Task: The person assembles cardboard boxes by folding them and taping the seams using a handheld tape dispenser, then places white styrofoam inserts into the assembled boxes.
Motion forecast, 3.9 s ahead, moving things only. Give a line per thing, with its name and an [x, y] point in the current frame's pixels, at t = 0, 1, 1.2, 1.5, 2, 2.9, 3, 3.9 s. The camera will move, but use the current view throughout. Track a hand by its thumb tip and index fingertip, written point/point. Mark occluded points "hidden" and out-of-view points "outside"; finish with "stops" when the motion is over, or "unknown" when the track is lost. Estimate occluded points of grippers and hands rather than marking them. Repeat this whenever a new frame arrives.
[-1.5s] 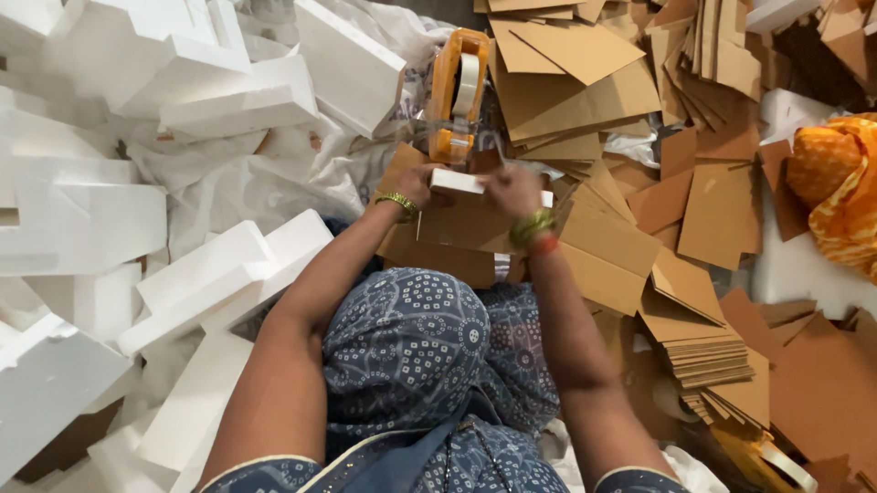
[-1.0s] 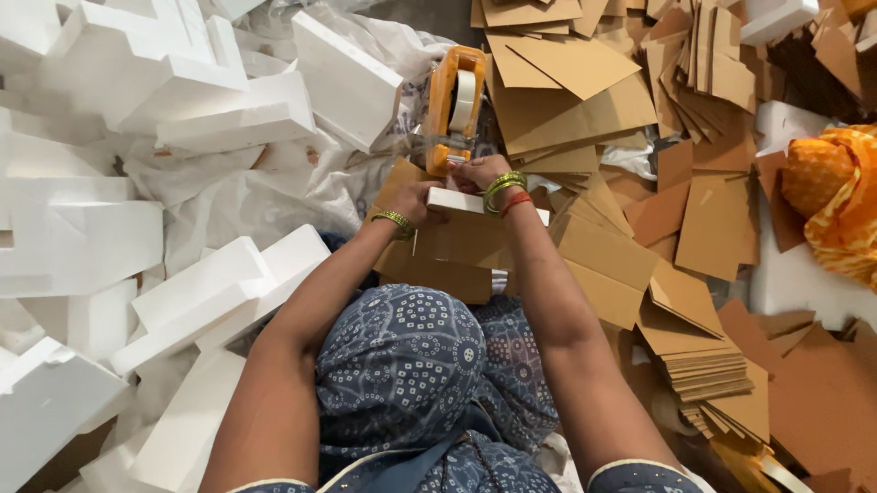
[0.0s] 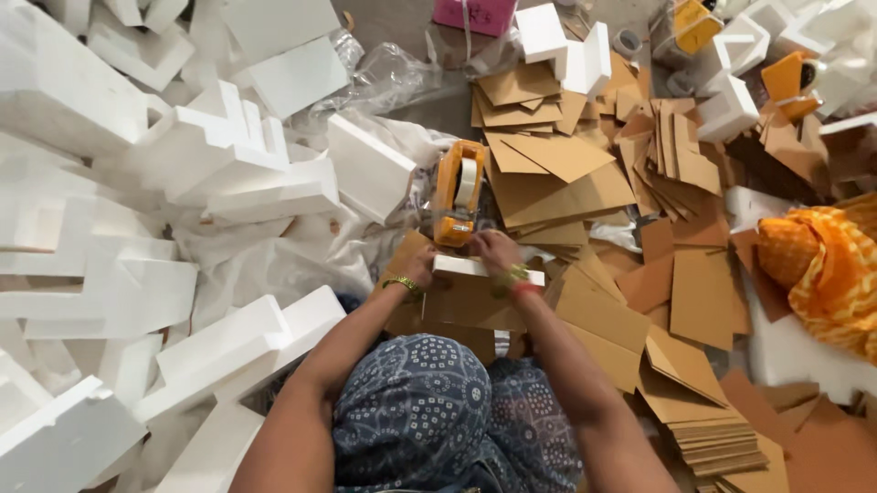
white foam corner piece: [219, 353] [219, 353] [239, 315] [243, 306] [417, 236] [503, 252] [483, 253] [485, 276]
left hand: [450, 282]/[448, 257] [306, 335]/[293, 298] [300, 344]/[292, 307] [241, 351]/[257, 310] [430, 260]/[454, 258] [391, 366]/[383, 363] [401, 373]/[386, 368] [402, 368]/[391, 362]
right hand: [469, 260]/[475, 252] [549, 210]/[550, 199] [462, 321]/[458, 304] [418, 362]/[442, 356] [437, 379]/[443, 377] [524, 256]/[550, 221] [502, 260]/[516, 224] [501, 282]/[516, 249]

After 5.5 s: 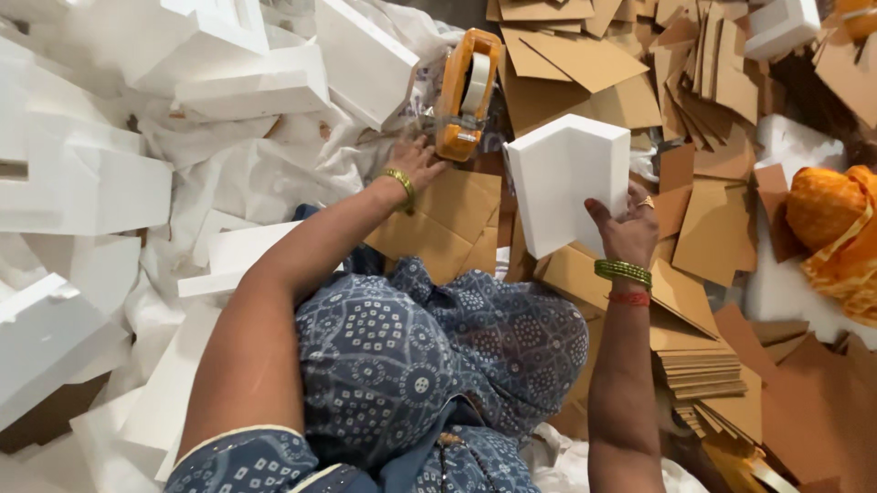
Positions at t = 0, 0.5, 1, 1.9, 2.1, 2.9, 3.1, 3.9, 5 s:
white foam corner piece: [569, 182] [529, 193] [451, 205] stops
creased brown cardboard sheet: [575, 274] [575, 274] [575, 274] [575, 274] [575, 274] [575, 274] [575, 274] [590, 253] [581, 248]
creased brown cardboard sheet: [434, 216] [442, 192] [447, 196] [445, 219] stops
left hand: [412, 206]/[445, 160] [426, 153]/[434, 135] [436, 151]/[441, 148] [435, 192]/[441, 165] [436, 186]/[445, 160] [431, 184]/[438, 162] stops
right hand: [589, 199]/[614, 180] [560, 217]/[583, 201] [462, 197]/[458, 172] [485, 201]/[509, 165] [480, 194]/[497, 168] [549, 281]/[570, 219] [528, 282]/[557, 230] [619, 267]/[645, 258] [561, 261]/[580, 206]

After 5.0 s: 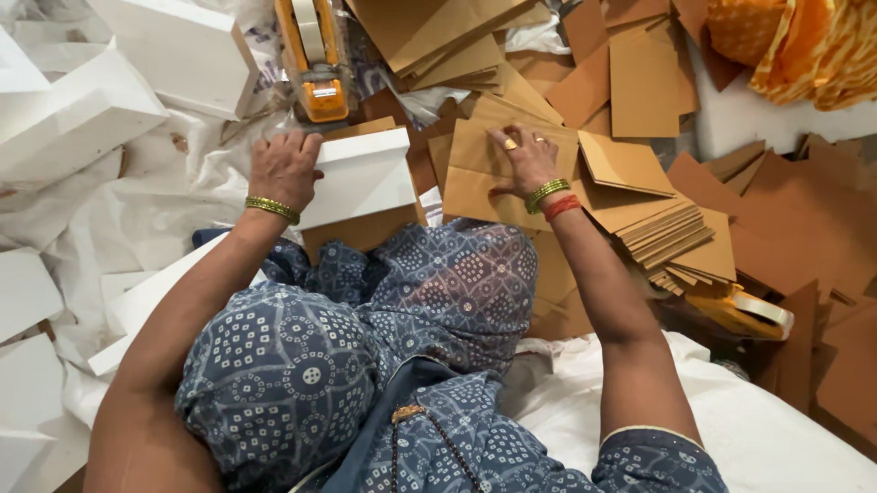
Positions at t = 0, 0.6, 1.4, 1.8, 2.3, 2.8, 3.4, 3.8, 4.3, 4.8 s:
white foam corner piece: [354, 175] [355, 175] [356, 158] [351, 148] [356, 151] [351, 152] [329, 160] [334, 159] [316, 158] [316, 158]
creased brown cardboard sheet: [510, 174] [503, 181] [344, 200] [346, 185] [355, 185] [347, 187] [331, 193] [336, 197] [318, 194] [316, 194]
left hand: [321, 173]/[316, 146] [323, 174]/[321, 146] [332, 168]/[329, 141] [338, 165]/[333, 145] [316, 152]/[321, 147] [313, 159]/[319, 148] [312, 167]/[317, 139] [324, 168]/[328, 142] [318, 165]/[321, 150] [317, 166]/[328, 140]
right hand: [493, 195]/[491, 130] [496, 187]/[491, 127] [390, 196]/[389, 189] [367, 155]/[355, 150] [414, 157]/[423, 111] [418, 153]/[412, 101] [370, 164]/[373, 108] [376, 162]/[380, 140] [363, 85]/[368, 86] [363, 112]/[359, 117]

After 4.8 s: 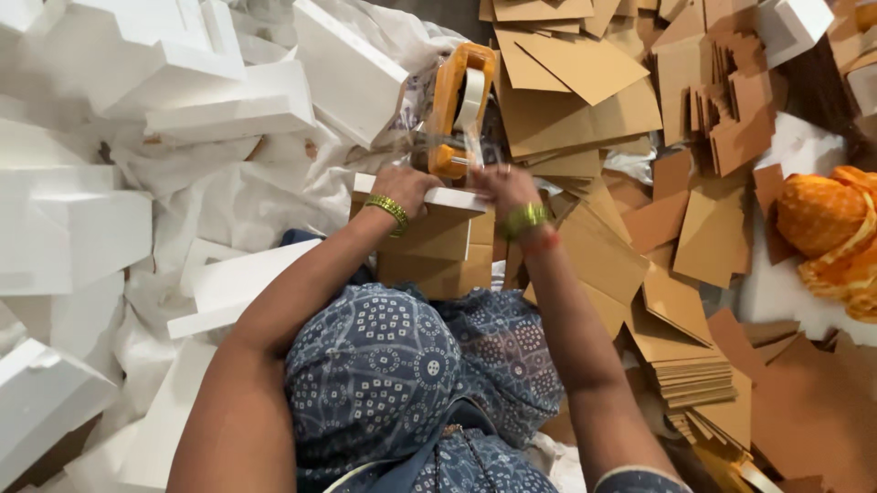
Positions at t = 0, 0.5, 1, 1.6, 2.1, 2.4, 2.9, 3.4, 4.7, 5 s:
white foam corner piece: [425, 199] [424, 201] [424, 205] [419, 204] [424, 205] [425, 204] [461, 211] [487, 208] [483, 219] [488, 219]
creased brown cardboard sheet: [421, 230] [419, 232] [422, 236] [421, 235] [424, 236] [422, 236] [443, 243] [468, 242] [468, 249] [469, 249]
left hand: [423, 206]/[440, 187] [420, 204]/[440, 193] [419, 205]/[439, 198] [419, 204]/[439, 196] [424, 199]/[428, 198] [425, 196]/[427, 198] [418, 208]/[422, 185] [457, 215]/[463, 185] [451, 224]/[452, 200] [450, 225]/[450, 201]
right hand: [479, 176]/[473, 178] [459, 227]/[458, 230] [484, 196]/[489, 188] [458, 171]/[461, 183] [460, 196]/[454, 189] [460, 212]/[462, 194] [480, 210]/[485, 187] [475, 142]/[474, 151] [469, 169]/[476, 173] [461, 166]/[462, 176]

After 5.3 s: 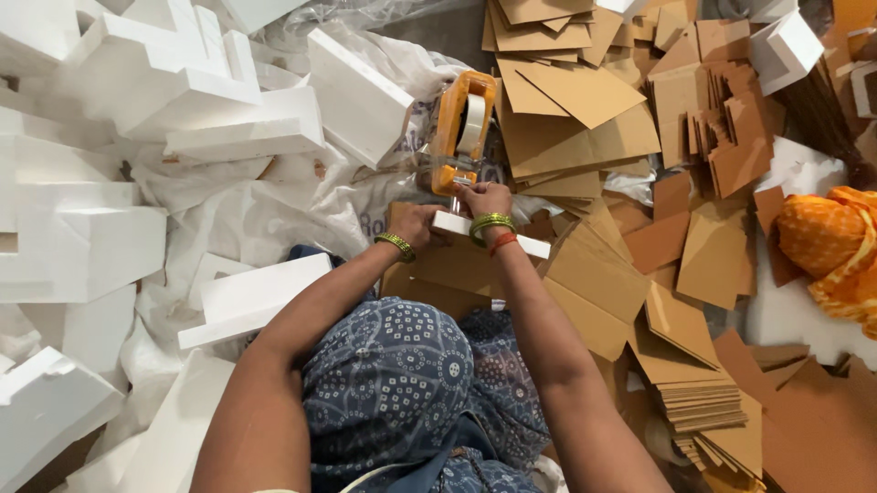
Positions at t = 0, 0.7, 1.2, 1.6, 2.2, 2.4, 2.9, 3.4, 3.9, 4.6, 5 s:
white foam corner piece: [486, 237] [486, 242] [466, 199] [415, 217] [419, 213] [420, 209] [422, 218] [420, 219] [421, 221] [421, 219] [419, 212]
creased brown cardboard sheet: [466, 264] [468, 270] [461, 229] [425, 248] [420, 247] [421, 242] [420, 250] [422, 251] [426, 252] [424, 255] [413, 244]
left hand: [450, 240]/[453, 223] [439, 234]/[443, 218] [447, 203]/[430, 173] [430, 217]/[440, 202] [432, 226]/[447, 205] [434, 223]/[447, 203] [437, 227]/[451, 212] [432, 224]/[443, 212] [431, 215]/[441, 206] [430, 218]/[440, 209] [384, 207]/[391, 192]
right hand: [457, 186]/[461, 199] [460, 201]/[460, 204] [478, 216]/[498, 214] [481, 261]/[486, 251] [463, 164]/[462, 170] [475, 203]/[471, 208] [458, 243]/[454, 236] [470, 196]/[471, 196] [456, 188]/[463, 201] [469, 205]/[475, 198] [458, 228]/[467, 212]

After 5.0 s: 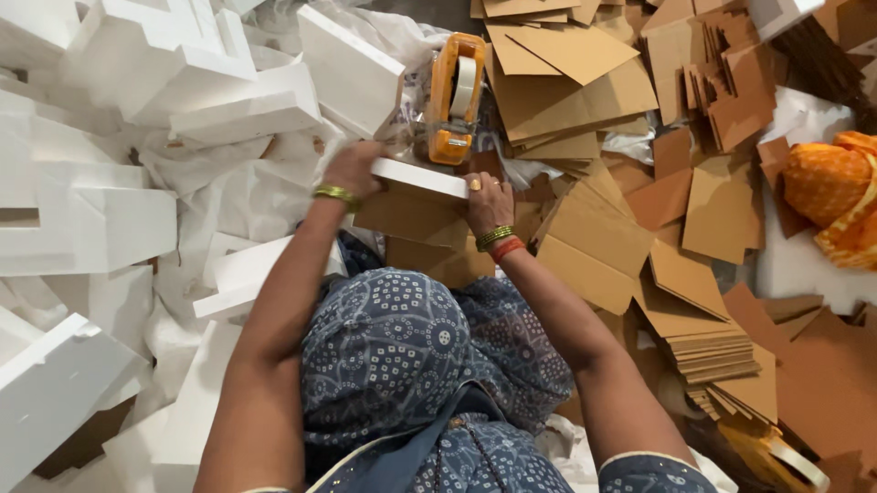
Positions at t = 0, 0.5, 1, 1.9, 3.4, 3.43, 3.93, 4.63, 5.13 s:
white foam corner piece: [417, 183] [473, 198] [479, 198] [485, 202] [471, 204] [472, 203] [429, 261] hidden hidden
creased brown cardboard sheet: [412, 216] [461, 232] [463, 229] [464, 230] [462, 235] [463, 234] [455, 295] hidden hidden
white foam corner piece: [247, 105] [247, 105] [247, 105] [247, 105] [247, 105] [247, 105] [247, 105] [247, 105] [192, 14]
left hand: [382, 181]/[388, 165] [439, 200]/[440, 171] [450, 204]/[456, 179] [448, 200]/[446, 181] [440, 209]/[436, 186] [441, 210]/[437, 186] [316, 139]/[314, 130] [267, 138]/[262, 101] [218, 52]/[175, 28]
right hand: [457, 198]/[465, 181] [469, 132]/[472, 144] [470, 159]/[466, 167] [457, 224]/[464, 223] [469, 189]/[474, 171] [474, 201]/[478, 175] [475, 262]/[474, 237] [550, 183]/[549, 148] [568, 207]/[569, 186]

